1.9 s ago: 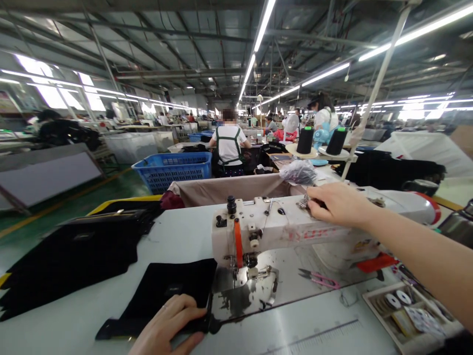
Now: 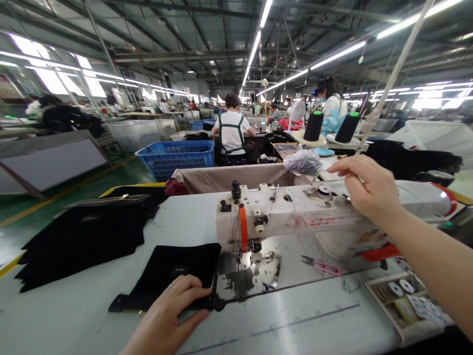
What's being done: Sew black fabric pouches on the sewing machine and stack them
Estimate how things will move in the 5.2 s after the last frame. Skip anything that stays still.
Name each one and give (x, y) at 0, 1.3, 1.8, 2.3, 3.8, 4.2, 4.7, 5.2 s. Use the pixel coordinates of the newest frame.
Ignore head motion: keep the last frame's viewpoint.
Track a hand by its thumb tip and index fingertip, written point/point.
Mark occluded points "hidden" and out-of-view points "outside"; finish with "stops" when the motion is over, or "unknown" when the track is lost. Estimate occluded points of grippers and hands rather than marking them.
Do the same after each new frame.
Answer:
black fabric zipper pouch: (89, 224) (89, 224) (98, 227) (105, 229) outside outside outside outside
right hand: (348, 177)/(329, 176) (279, 301)/(271, 298) unknown

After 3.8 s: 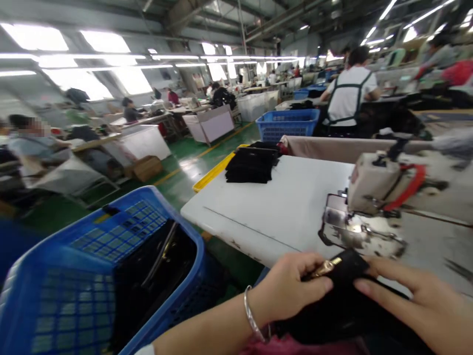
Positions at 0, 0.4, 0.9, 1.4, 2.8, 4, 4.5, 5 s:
black fabric zipper pouch: (344, 301) (349, 310) (354, 300) (355, 296) (368, 294) (315, 233) (318, 223) (320, 222)
left hand: (341, 295)/(339, 279) (340, 275)/(335, 256) (341, 269)/(332, 255) (339, 263)/(331, 253) (328, 258)/(323, 253) (336, 217)/(335, 214) unknown
right hand: (359, 288)/(354, 277) (359, 280)/(369, 296) (357, 277)/(376, 292) (355, 278)/(377, 287) (417, 287)/(442, 293) (359, 247)/(336, 231) (345, 242)/(338, 229) (345, 249)/(340, 236)

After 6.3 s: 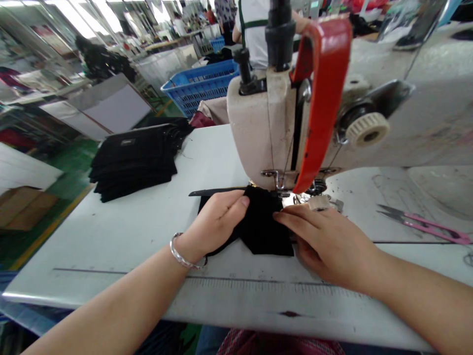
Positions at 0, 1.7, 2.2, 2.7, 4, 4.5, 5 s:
black fabric zipper pouch: (251, 223) (240, 219) stops
left hand: (252, 205)/(259, 209) (253, 237)/(283, 212) (256, 237)/(285, 212) (255, 236)/(286, 211) (255, 234)/(284, 209) (254, 235)/(284, 210) (252, 238)/(285, 212)

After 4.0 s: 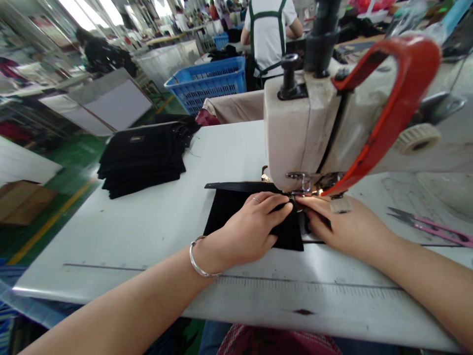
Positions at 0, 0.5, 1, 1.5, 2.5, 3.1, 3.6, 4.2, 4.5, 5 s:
black fabric zipper pouch: (251, 214) (251, 215) (252, 217) (251, 214) (249, 205) stops
left hand: (266, 233)/(295, 209) (265, 233)/(295, 210) (264, 236)/(296, 212) (266, 223)/(295, 206) (290, 235)/(296, 231) (293, 233)/(300, 231) (294, 237)/(301, 235) (292, 233)/(300, 234) (290, 232)/(299, 232) (294, 239)/(301, 241)

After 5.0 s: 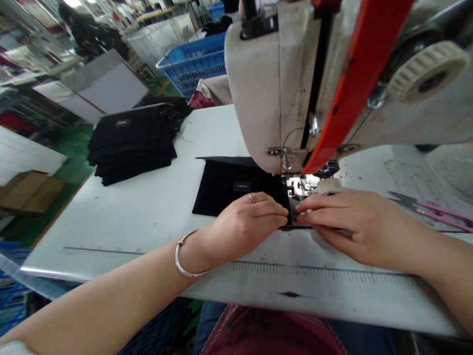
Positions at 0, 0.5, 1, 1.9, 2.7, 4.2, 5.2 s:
black fabric zipper pouch: (240, 188) (239, 183) (237, 166) (229, 170) (249, 251) (264, 236) (238, 219)
left hand: (283, 225)/(290, 227) (277, 228)/(287, 225) (275, 199)/(285, 199) (275, 186)/(281, 187) (264, 193)/(276, 188) (274, 281)/(288, 228) (222, 212)/(232, 209)
right hand: (317, 226)/(296, 228) (306, 231)/(290, 225) (302, 213)/(289, 199) (300, 211)/(289, 201) (301, 218)/(285, 209) (310, 260)/(295, 243) (272, 230)/(269, 228)

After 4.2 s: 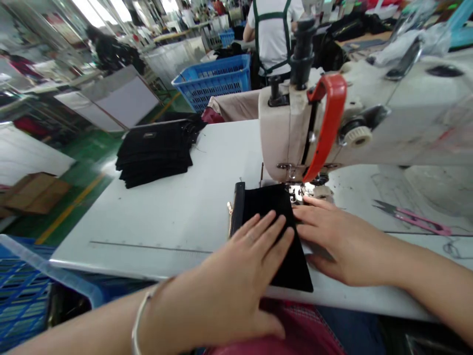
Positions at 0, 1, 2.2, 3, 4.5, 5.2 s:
black fabric zipper pouch: (270, 235) (251, 217) (264, 234) stops
left hand: (278, 271)/(290, 227) (241, 210)/(246, 209) (285, 294)/(299, 289) (284, 300)/(297, 294) (241, 250)/(253, 249) (268, 274)/(272, 268)
right hand: (309, 257)/(296, 242) (278, 227)/(275, 227) (314, 309)/(301, 302) (318, 308)/(302, 296) (311, 244)/(291, 231) (307, 248)/(287, 230)

